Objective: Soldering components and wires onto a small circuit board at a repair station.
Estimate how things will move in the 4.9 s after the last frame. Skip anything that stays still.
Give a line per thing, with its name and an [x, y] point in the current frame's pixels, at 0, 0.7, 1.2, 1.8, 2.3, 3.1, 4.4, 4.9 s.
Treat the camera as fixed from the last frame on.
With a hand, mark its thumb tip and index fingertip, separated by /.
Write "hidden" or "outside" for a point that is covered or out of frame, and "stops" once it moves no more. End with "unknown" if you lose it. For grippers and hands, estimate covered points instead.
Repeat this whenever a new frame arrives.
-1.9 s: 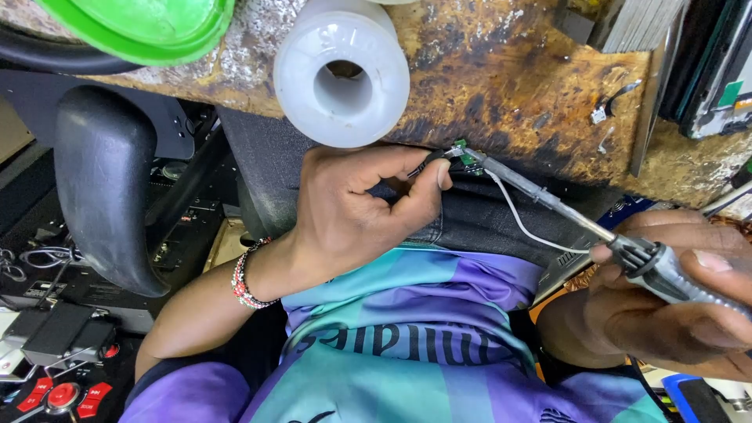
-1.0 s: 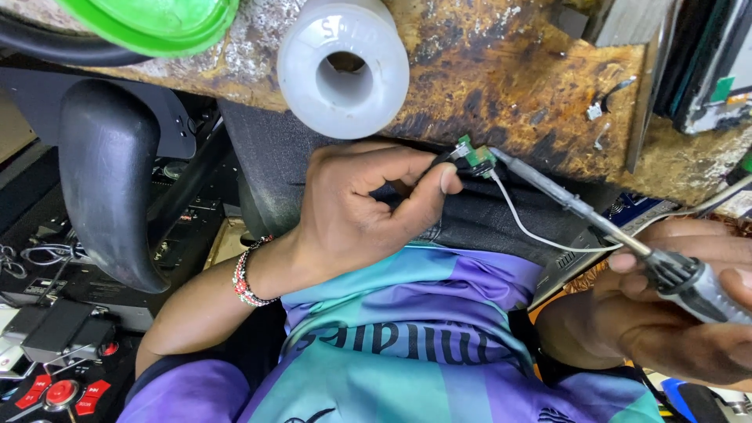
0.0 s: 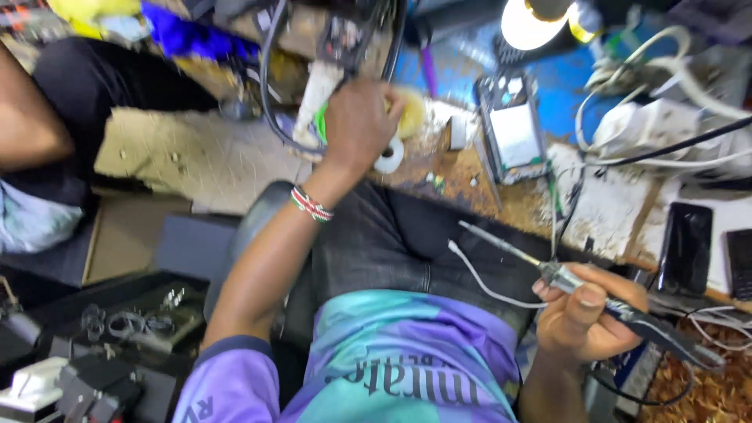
soldering iron: [564, 278] [565, 280] [567, 285] [561, 272] [526, 227] [499, 211] [515, 218] [521, 224]
thin wooden flux stick: hidden hidden hidden [404, 107] [432, 171] [430, 171] [430, 152] hidden
left hand: [402, 103]/[393, 106] [396, 109]/[387, 126] [405, 101]/[400, 114] [393, 95]/[394, 106] [430, 164]/[429, 165] [427, 166]/[426, 165] [426, 160]/[423, 154] [397, 91]/[393, 96]
right hand: [591, 288]/[583, 273] [588, 290]/[575, 273] [589, 292]/[575, 275] [586, 283]/[580, 266] [536, 228]/[536, 221] [506, 216]/[507, 205] [523, 226]/[526, 214] [531, 232]/[532, 222]

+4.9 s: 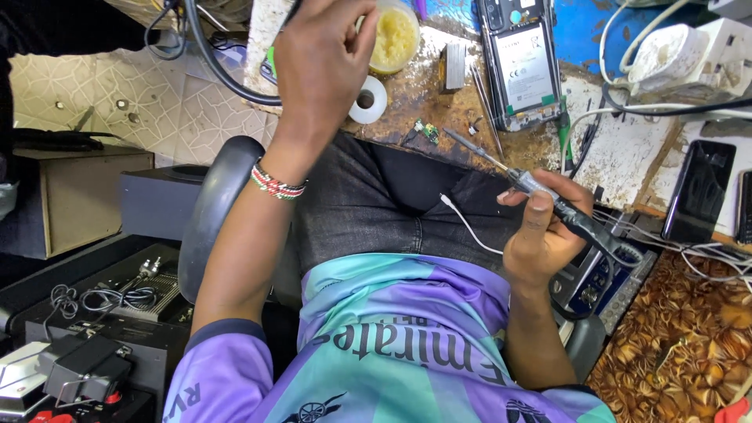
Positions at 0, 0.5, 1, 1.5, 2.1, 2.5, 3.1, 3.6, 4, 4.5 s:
soldering iron: [529, 184] [538, 181] [511, 171] [513, 175] [514, 178] stops
small green circuit board: [428, 132] [428, 132] [419, 139] [419, 147] stops
left hand: [374, 14]/[369, 22] [408, 129]/[429, 173] [401, 139]/[424, 165] [407, 150]/[417, 165] stops
right hand: [541, 195]/[541, 180] [553, 192]/[554, 178] [532, 173]/[532, 168] [542, 185]/[537, 178] [542, 179]/[538, 174] [541, 178]/[538, 173] [540, 178]/[536, 174] [546, 183]/[541, 176] stops

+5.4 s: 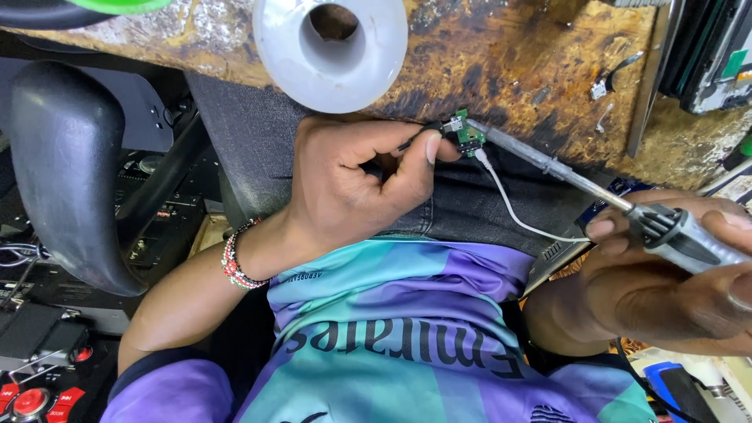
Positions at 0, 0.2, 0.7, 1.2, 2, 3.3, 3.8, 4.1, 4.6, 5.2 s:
soldering iron: [657, 223] [654, 224] [654, 224] [655, 225] [655, 227] [653, 227] [652, 227] [653, 226] [720, 302] hidden
left hand: [437, 139]/[451, 151] [440, 139]/[451, 151] [436, 137]/[453, 151] [436, 141]/[453, 153] [435, 138]/[452, 152] [435, 142]/[451, 151] [433, 139]/[451, 152] [433, 139]/[448, 152] [434, 140]/[455, 147] [436, 125]/[410, 196]
right hand: [750, 294]/[708, 218] [747, 289]/[709, 218] [743, 296]/[704, 220] [749, 295]/[707, 222] [736, 296]/[699, 224] [724, 302]/[701, 224] [735, 299]/[700, 222] [735, 298]/[701, 220] outside/[659, 303] unknown

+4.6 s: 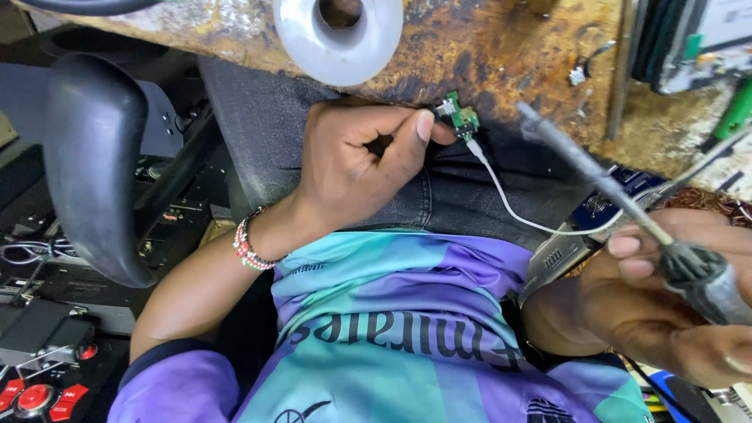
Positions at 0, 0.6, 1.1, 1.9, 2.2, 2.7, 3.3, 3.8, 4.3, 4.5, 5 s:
soldering iron: [691, 266] hidden outside [641, 215] [637, 223] [635, 214] stops
left hand: [428, 121]/[449, 134] [431, 109]/[408, 179] [430, 105]/[422, 160] [432, 118]/[448, 137] stops

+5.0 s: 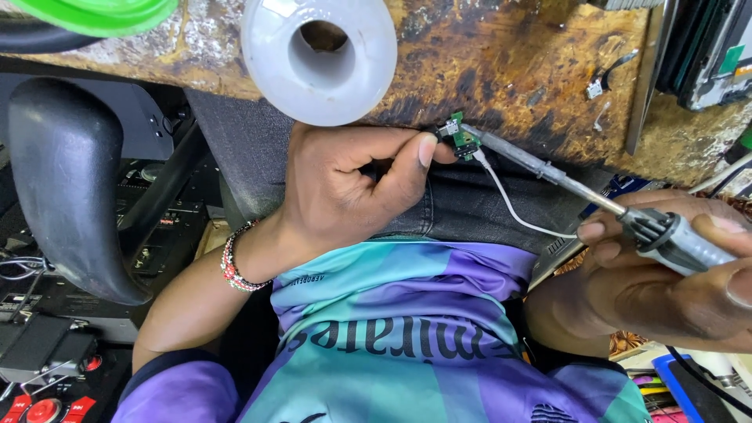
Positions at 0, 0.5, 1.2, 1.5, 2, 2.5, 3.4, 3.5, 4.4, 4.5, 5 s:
soldering iron: [652, 229] [653, 230] [655, 230] [663, 233] [749, 296] hidden outside outside outside outside [721, 284]
small green circuit board: [459, 137] [461, 137] [460, 138] [462, 138] [467, 137] [468, 117] [481, 168] [484, 160] [484, 166] [491, 171] [496, 145]
left hand: [432, 141]/[448, 154] [430, 144]/[448, 153] [433, 145]/[449, 153] [432, 145]/[450, 155] [436, 143]/[434, 178] [435, 107]/[454, 137] [446, 169]/[468, 176] [448, 178]/[468, 174] [450, 170]/[458, 201] [455, 169]/[436, 222] [457, 155]/[476, 182]
right hand: [744, 295]/[695, 219] [738, 295]/[693, 219] [734, 300]/[700, 222] [740, 297]/[705, 229] outside unknown

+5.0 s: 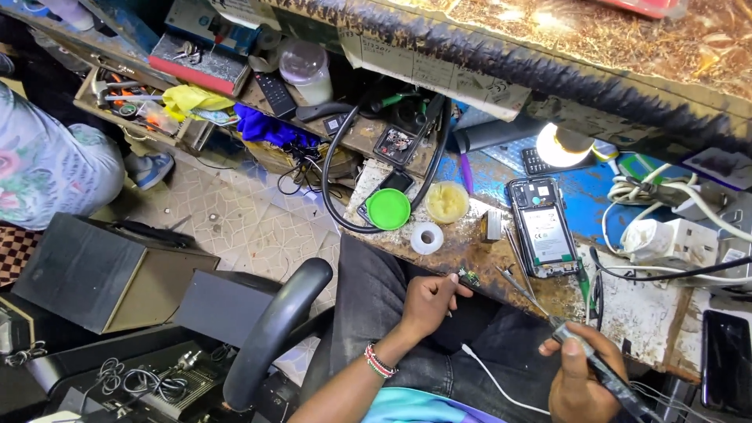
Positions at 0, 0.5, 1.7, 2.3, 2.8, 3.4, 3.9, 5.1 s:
soldering iron: [566, 336] [571, 326] [510, 314] [504, 326] [528, 329] [511, 327] [494, 321] [481, 312]
small green circuit board: [469, 277] [468, 277] [475, 288] [489, 295] [479, 293] [488, 299] [489, 300] hidden
left hand: [456, 273]/[467, 301] [455, 273]/[460, 308] [463, 283]/[455, 317] [476, 293]/[463, 329] [466, 290]/[478, 311] [476, 294]/[477, 322] [478, 297]/[463, 329] [474, 309]/[466, 327]
right hand: [572, 340]/[573, 326] [581, 327]/[578, 320] [520, 314]/[526, 311] [511, 329]/[516, 319] [536, 334]/[543, 325] [517, 328]/[522, 320] [495, 323]/[504, 314] [479, 315]/[494, 308]

